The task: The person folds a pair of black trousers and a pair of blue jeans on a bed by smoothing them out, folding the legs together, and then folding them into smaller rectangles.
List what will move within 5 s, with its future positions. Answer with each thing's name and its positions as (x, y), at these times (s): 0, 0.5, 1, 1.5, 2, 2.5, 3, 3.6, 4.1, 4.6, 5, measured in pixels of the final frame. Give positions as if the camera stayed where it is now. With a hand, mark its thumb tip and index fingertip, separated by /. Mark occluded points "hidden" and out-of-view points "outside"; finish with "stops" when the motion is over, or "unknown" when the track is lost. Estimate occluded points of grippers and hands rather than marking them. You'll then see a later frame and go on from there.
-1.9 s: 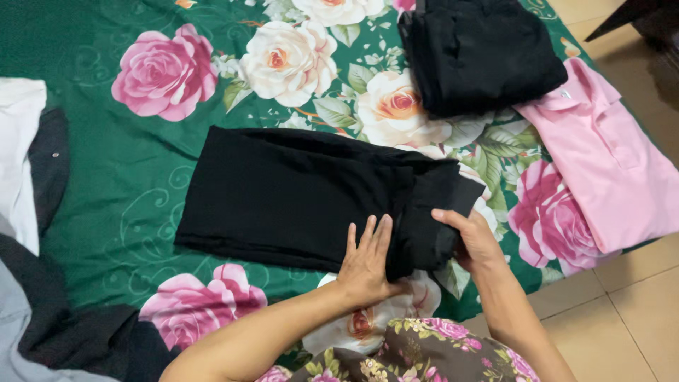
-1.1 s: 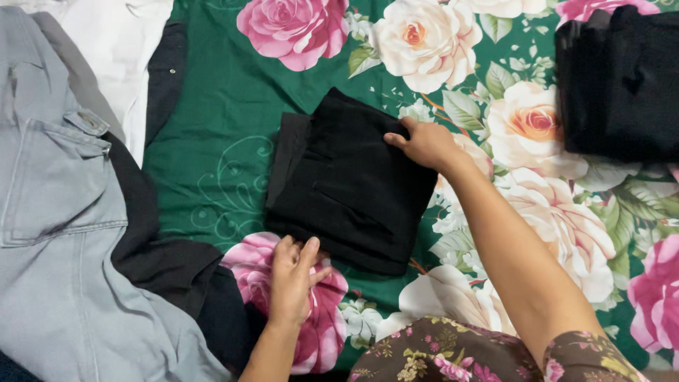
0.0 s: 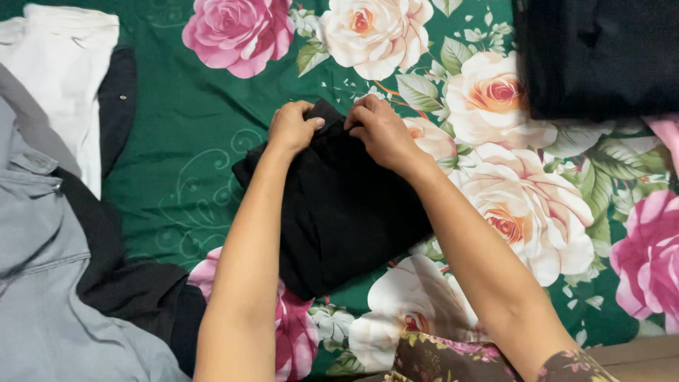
black trousers: (345, 204) (350, 210) (339, 218) (353, 217) (412, 148) (423, 157) (414, 158) (413, 153) (412, 153) (416, 153) (416, 165)
left hand: (322, 121)/(310, 107) (342, 145)/(328, 116) (317, 210)/(303, 176) (300, 224)/(297, 219) (356, 154)/(348, 129) (362, 137)/(345, 140) (329, 171)/(327, 171) (353, 216)/(346, 215) (343, 210)/(337, 203) (385, 211)/(370, 175) (389, 215)/(376, 180)
right hand: (354, 133)/(351, 124) (359, 121)/(356, 105) (357, 167)/(364, 126) (386, 179)/(388, 169) (475, 131)/(475, 113) (486, 123)/(493, 122) (485, 112)/(496, 98) (368, 225)/(354, 218) (363, 213)/(356, 177) (372, 208)/(377, 164) (479, 182)/(470, 164)

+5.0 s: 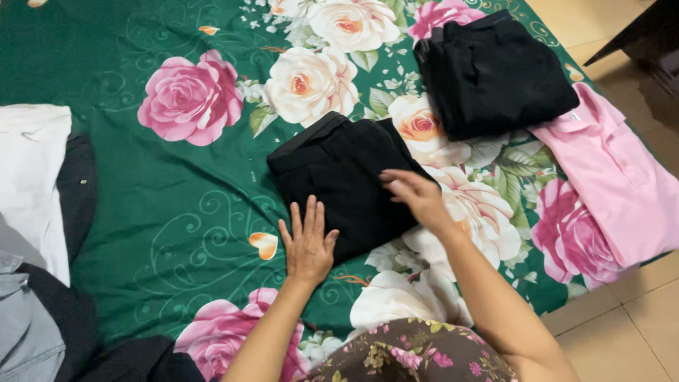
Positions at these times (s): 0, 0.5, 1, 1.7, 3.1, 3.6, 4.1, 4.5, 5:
stack of folded black trousers: (494, 76) (494, 76) (494, 83) (476, 105) (348, 159) (369, 172) (371, 174) (389, 150) (502, 83)
left hand: (336, 233)/(318, 204) (436, 142)/(413, 126) (462, 83)/(441, 94) (436, 103)/(420, 79) (361, 174)/(347, 146) (331, 170)/(270, 165) (323, 184)/(312, 191) (357, 146)/(334, 134) (456, 73)/(430, 64)
right hand: (401, 189)/(392, 176) (559, 132)/(532, 132) (527, 134)/(521, 124) (531, 105)/(510, 101) (376, 161)/(363, 140) (413, 153)/(428, 128) (418, 160)/(405, 170) (435, 141)/(415, 144) (543, 73)/(527, 79)

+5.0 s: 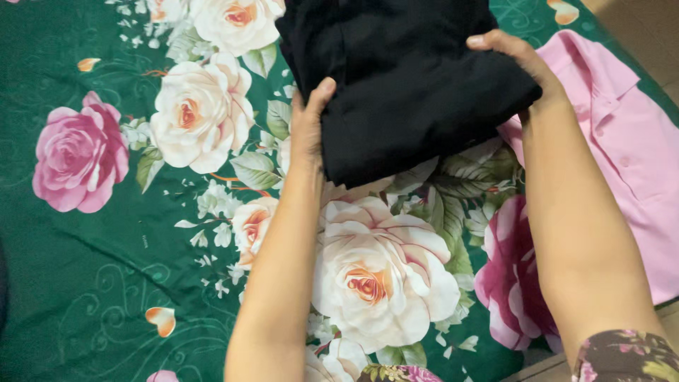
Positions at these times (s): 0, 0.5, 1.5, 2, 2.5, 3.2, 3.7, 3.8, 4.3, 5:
stack of folded black trousers: (408, 80) (428, 102) stops
left hand: (327, 88)/(314, 70) (328, 174)/(321, 162) (127, 347)/(106, 316) outside outside outside outside outside outside outside
right hand: (474, 48)/(461, 58) (476, 60)/(504, 23) (191, 350)/(192, 308) (202, 372)/(201, 334) (209, 368)/(203, 330) (210, 365)/(217, 324) (191, 325)/(212, 306) (191, 326)/(208, 311) outside/(181, 372) outside/(365, 370)

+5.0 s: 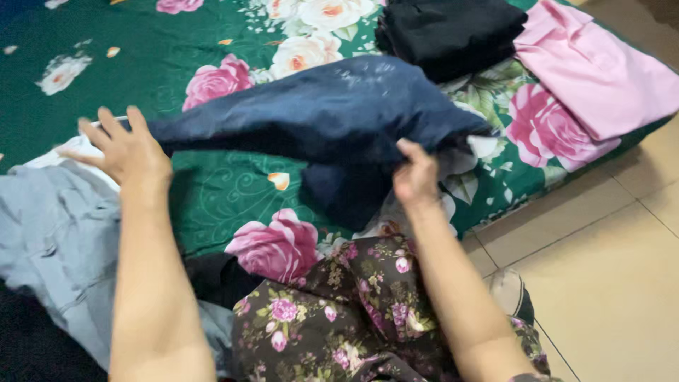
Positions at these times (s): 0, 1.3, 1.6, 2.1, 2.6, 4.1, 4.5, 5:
dark blue jeans: (339, 117) (292, 145) (291, 169) (296, 174) (244, 160) (353, 153) (345, 149) (335, 144)
left hand: (149, 143)/(129, 117) (212, 181)/(197, 168) (220, 194)/(192, 188) (253, 172)/(222, 148) (302, 185)/(297, 161) (289, 200)/(276, 176) (244, 219)/(226, 198) (250, 214)/(234, 197)
right hand: (403, 146)/(407, 129) (436, 158)/(418, 141) (413, 158)/(400, 156) (416, 193)/(409, 169) (366, 195)/(354, 161) (418, 159)/(428, 134) (413, 162)/(422, 137) (405, 152)/(415, 127)

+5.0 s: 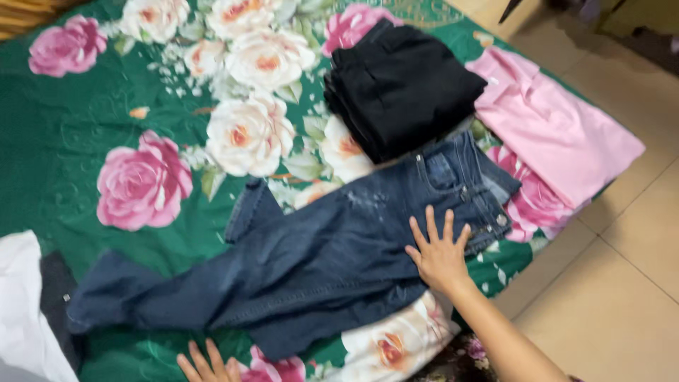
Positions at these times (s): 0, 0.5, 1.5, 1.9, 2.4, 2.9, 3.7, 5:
dark blue jeans: (329, 255) (329, 255) (358, 236) (349, 248) (350, 248) (344, 261) (326, 269) (317, 269)
left hand: (236, 351)/(210, 335) (231, 353)/(204, 333) (233, 218)/(220, 214) (174, 273)/(173, 278) (135, 306)/(124, 267) (116, 336)/(89, 318) (10, 327)/outside (4, 344)/(1, 332)
right hand: (408, 247)/(413, 218) (427, 237)/(431, 215) (430, 265)/(439, 238) (428, 265)/(438, 238) (431, 264)/(440, 239) stops

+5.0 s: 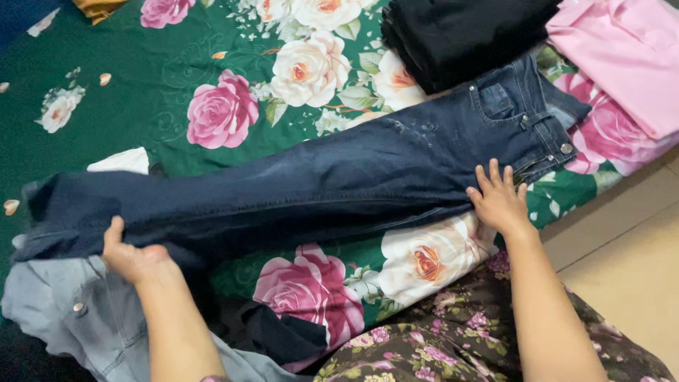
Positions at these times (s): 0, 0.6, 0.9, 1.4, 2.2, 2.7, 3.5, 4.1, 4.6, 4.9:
dark blue jeans: (345, 180) (349, 187) (354, 188) (339, 188) (352, 189) (348, 184) (363, 186) (358, 194) (316, 207) (338, 208)
left hand: (121, 220)/(119, 215) (111, 277)/(97, 276) (109, 280)/(89, 287) (190, 266)/(205, 272) (198, 271)/(200, 269) (117, 237)/(116, 239) (184, 256)/(186, 246) (192, 255)/(185, 251) (107, 248)/(91, 234) (217, 171)/(208, 149)
right hand: (469, 190)/(479, 166) (468, 190)/(477, 164) (450, 194)/(455, 166) (378, 230)/(377, 216) (543, 152)/(566, 145) (521, 171)/(539, 171) (518, 179)/(547, 170) (495, 176)/(545, 155) (360, 256)/(349, 238) (405, 183)/(377, 181)

